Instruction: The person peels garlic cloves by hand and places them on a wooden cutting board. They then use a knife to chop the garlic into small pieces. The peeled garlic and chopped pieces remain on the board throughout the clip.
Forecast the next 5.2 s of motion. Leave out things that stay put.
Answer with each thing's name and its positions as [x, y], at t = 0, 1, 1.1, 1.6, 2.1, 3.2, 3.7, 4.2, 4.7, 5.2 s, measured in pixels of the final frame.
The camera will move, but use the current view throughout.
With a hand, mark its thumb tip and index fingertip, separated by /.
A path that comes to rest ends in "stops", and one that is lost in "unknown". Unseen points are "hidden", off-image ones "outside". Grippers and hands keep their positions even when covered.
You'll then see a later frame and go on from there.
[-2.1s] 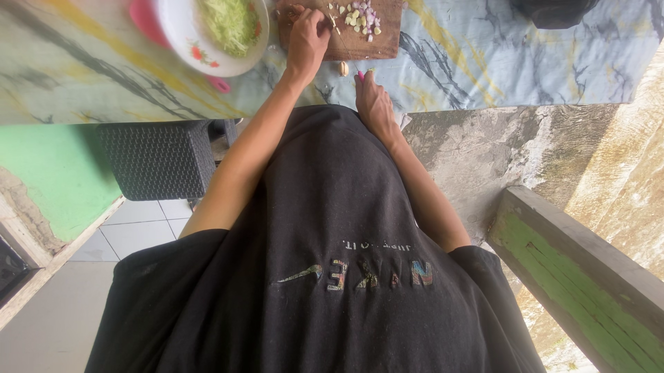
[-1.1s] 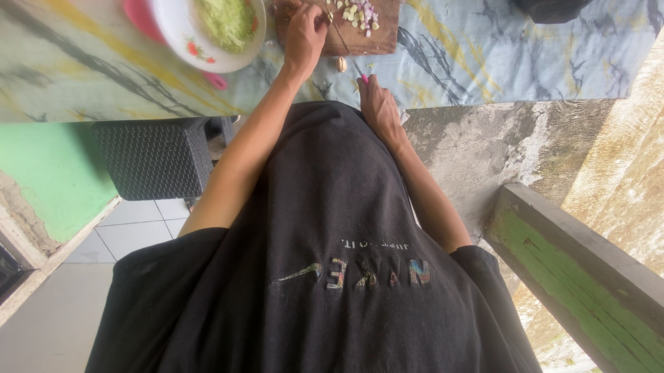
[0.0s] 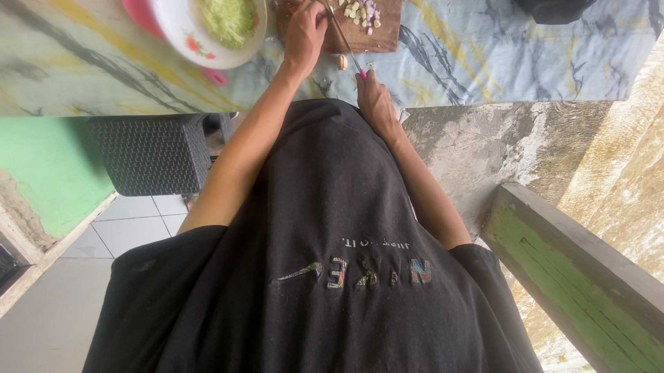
pink-handled knife: [350, 51] [354, 51] [351, 51] [347, 50] [348, 50] [362, 61] [369, 55] [362, 60] [356, 58] [362, 58]
left hand: [324, 18]/[322, 14] [327, 17]/[321, 17] [327, 17]/[320, 19] [327, 14]/[319, 18] [329, 18]/[322, 19] [326, 13]/[322, 16] [332, 21]/[324, 19] [328, 19]/[321, 19] [286, 41]/[285, 37] [271, 51]/[273, 45]
right hand: [359, 76]/[365, 82] [359, 79]/[366, 78] [358, 81]/[363, 78] [353, 80]/[359, 78] [354, 81]/[359, 79] [374, 92]/[374, 88] [373, 84]/[371, 76] [370, 86]/[373, 91] [363, 80]/[368, 89] [366, 86]/[368, 82]

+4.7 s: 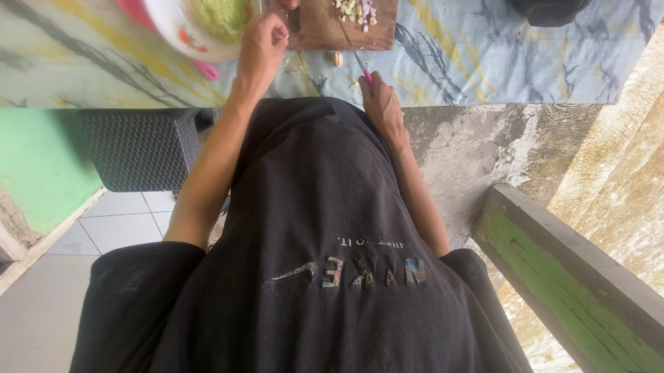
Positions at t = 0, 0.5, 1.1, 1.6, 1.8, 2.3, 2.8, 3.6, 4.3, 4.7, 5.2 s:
pink-handled knife: [357, 56] [363, 56] [401, 53] [411, 48] [412, 49] [414, 43] stops
left hand: [288, 35]/[286, 32] [272, 45]/[274, 39] [305, 40]/[302, 46] [321, 12]/[313, 4] [307, 15]/outside [295, 6]/outside [302, 7]/[310, 5] [335, 62]/[336, 54] [289, 14]/[289, 4] [315, 52]/[313, 41] [319, 41]/[319, 35]
right hand: [363, 78]/[368, 88] [366, 85]/[368, 80] [395, 74]/[393, 81] [404, 73]/[412, 70] [406, 69]/[414, 63] outside [360, 227]/[368, 213] [343, 66]/[344, 50] [336, 66]/[345, 44] [338, 67]/[336, 46] [337, 62]/[344, 50]

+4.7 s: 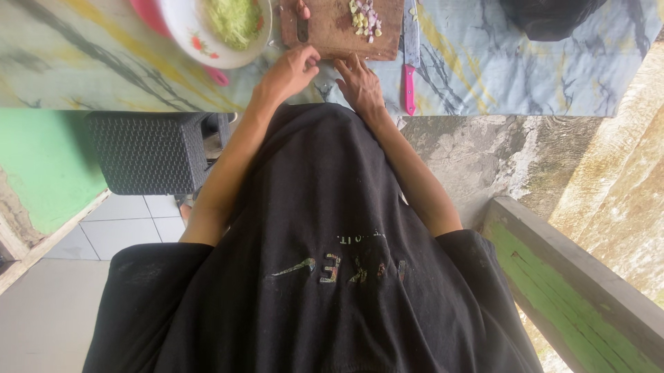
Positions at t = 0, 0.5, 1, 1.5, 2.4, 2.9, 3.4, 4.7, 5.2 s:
whole garlic clove: [339, 75] [339, 75] [337, 73] [340, 54] [344, 53] [351, 53] [336, 31] [334, 57] [335, 37]
left hand: [316, 69]/[314, 59] [320, 58]/[320, 53] [320, 60]/[319, 54] [345, 69]/[352, 39] [335, 67]/[342, 51] [338, 67]/[347, 50] [322, 40]/[328, 25] [329, 63]/[330, 54] [333, 38]/[331, 33]
right hand: [338, 83]/[336, 64] [338, 78]/[345, 67] [341, 77]/[345, 71] [349, 67]/[343, 66] [346, 56]/[339, 58] [346, 57]/[342, 53] [350, 53]/[343, 47] [339, 64]/[338, 59] [397, 77]/[415, 66]

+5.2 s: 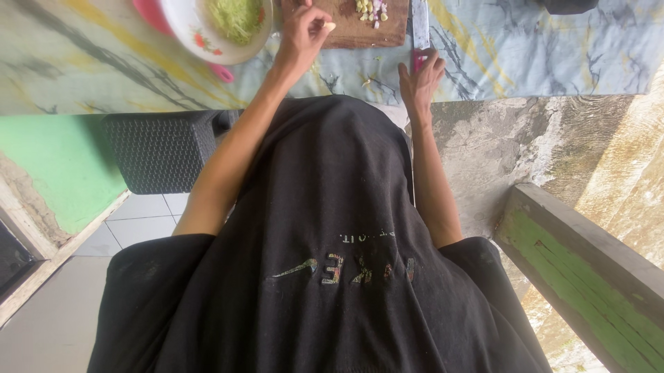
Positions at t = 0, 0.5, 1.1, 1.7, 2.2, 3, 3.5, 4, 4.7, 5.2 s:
pink-handled knife: [420, 42] [439, 53] [363, 47] [361, 42] [414, 33] [431, 15] stops
whole garlic clove: [329, 26] [339, 16] [338, 13] [341, 14] [343, 15] [367, 20] [364, 11] [333, 8] [259, 29] [293, 41]
left hand: [332, 25]/[329, 21] [341, 17]/[337, 10] [339, 19]/[339, 11] [339, 19]/[339, 10] [342, 23]/[341, 11] [352, 28]/[358, 15] [364, 35]/[363, 6] [314, 4]/outside [251, 43]/[253, 27] [292, 53]/[284, 33]
right hand: [402, 62]/[420, 49] [434, 67]/[426, 75] [372, 73]/[375, 70] [367, 62]/[373, 69] [406, 55]/[413, 53] [379, 15]/[371, 15] [380, 20]/[379, 14] [387, 11]/[373, 11] [301, 4]/outside [316, 46]/[308, 29]

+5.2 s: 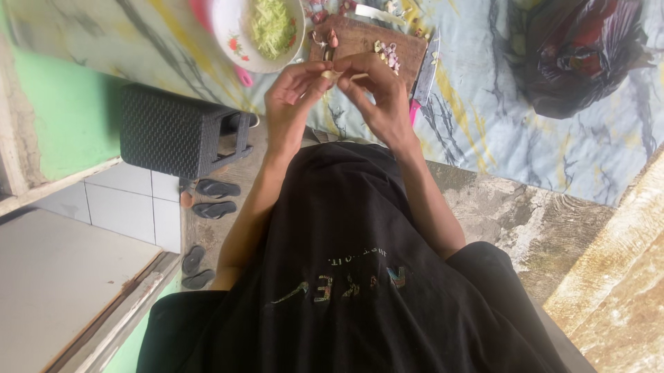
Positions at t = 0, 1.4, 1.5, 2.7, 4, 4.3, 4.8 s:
whole garlic clove: [328, 75] [414, 75] [415, 75] [414, 74] [374, 54] [391, 72] [399, 84]
left hand: [324, 83]/[322, 66] [406, 88]/[415, 65] [406, 87]/[417, 65] [406, 83]/[415, 60] [360, 60]/[368, 42] [379, 81]/[389, 59] [389, 89]/[398, 71]
right hand: [346, 83]/[343, 69] [421, 88]/[423, 77] [421, 88]/[424, 77] [424, 85]/[435, 74] [387, 80]/[394, 56] [392, 80]/[402, 62] [402, 91]/[407, 85]

